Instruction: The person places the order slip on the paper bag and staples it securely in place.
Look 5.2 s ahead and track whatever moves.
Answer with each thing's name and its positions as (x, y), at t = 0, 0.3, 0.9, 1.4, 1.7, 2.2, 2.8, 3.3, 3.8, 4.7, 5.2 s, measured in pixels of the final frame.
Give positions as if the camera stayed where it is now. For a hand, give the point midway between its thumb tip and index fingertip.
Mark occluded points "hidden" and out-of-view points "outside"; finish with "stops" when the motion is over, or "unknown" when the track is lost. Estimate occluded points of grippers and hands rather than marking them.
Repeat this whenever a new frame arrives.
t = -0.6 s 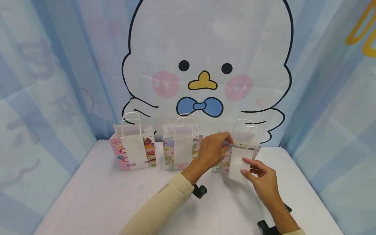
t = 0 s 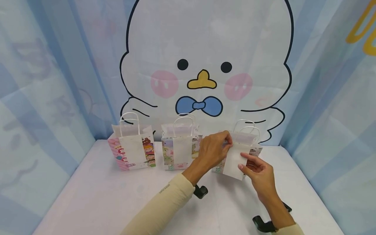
white paper order slip: (236, 163) (236, 156) (237, 154) (237, 155) (237, 155) (238, 155) (238, 155) (237, 155) (236, 156) (235, 156) (237, 151)
black stapler: (281, 206) (281, 206) (281, 206) (272, 201) (272, 201) (268, 196) (258, 165) (255, 144) (245, 139) (241, 139) (265, 149)
right hand: (241, 159) (249, 165) (269, 191) (267, 199) (266, 197) (263, 193) (254, 164) (251, 144) (244, 141) (240, 141) (265, 151)

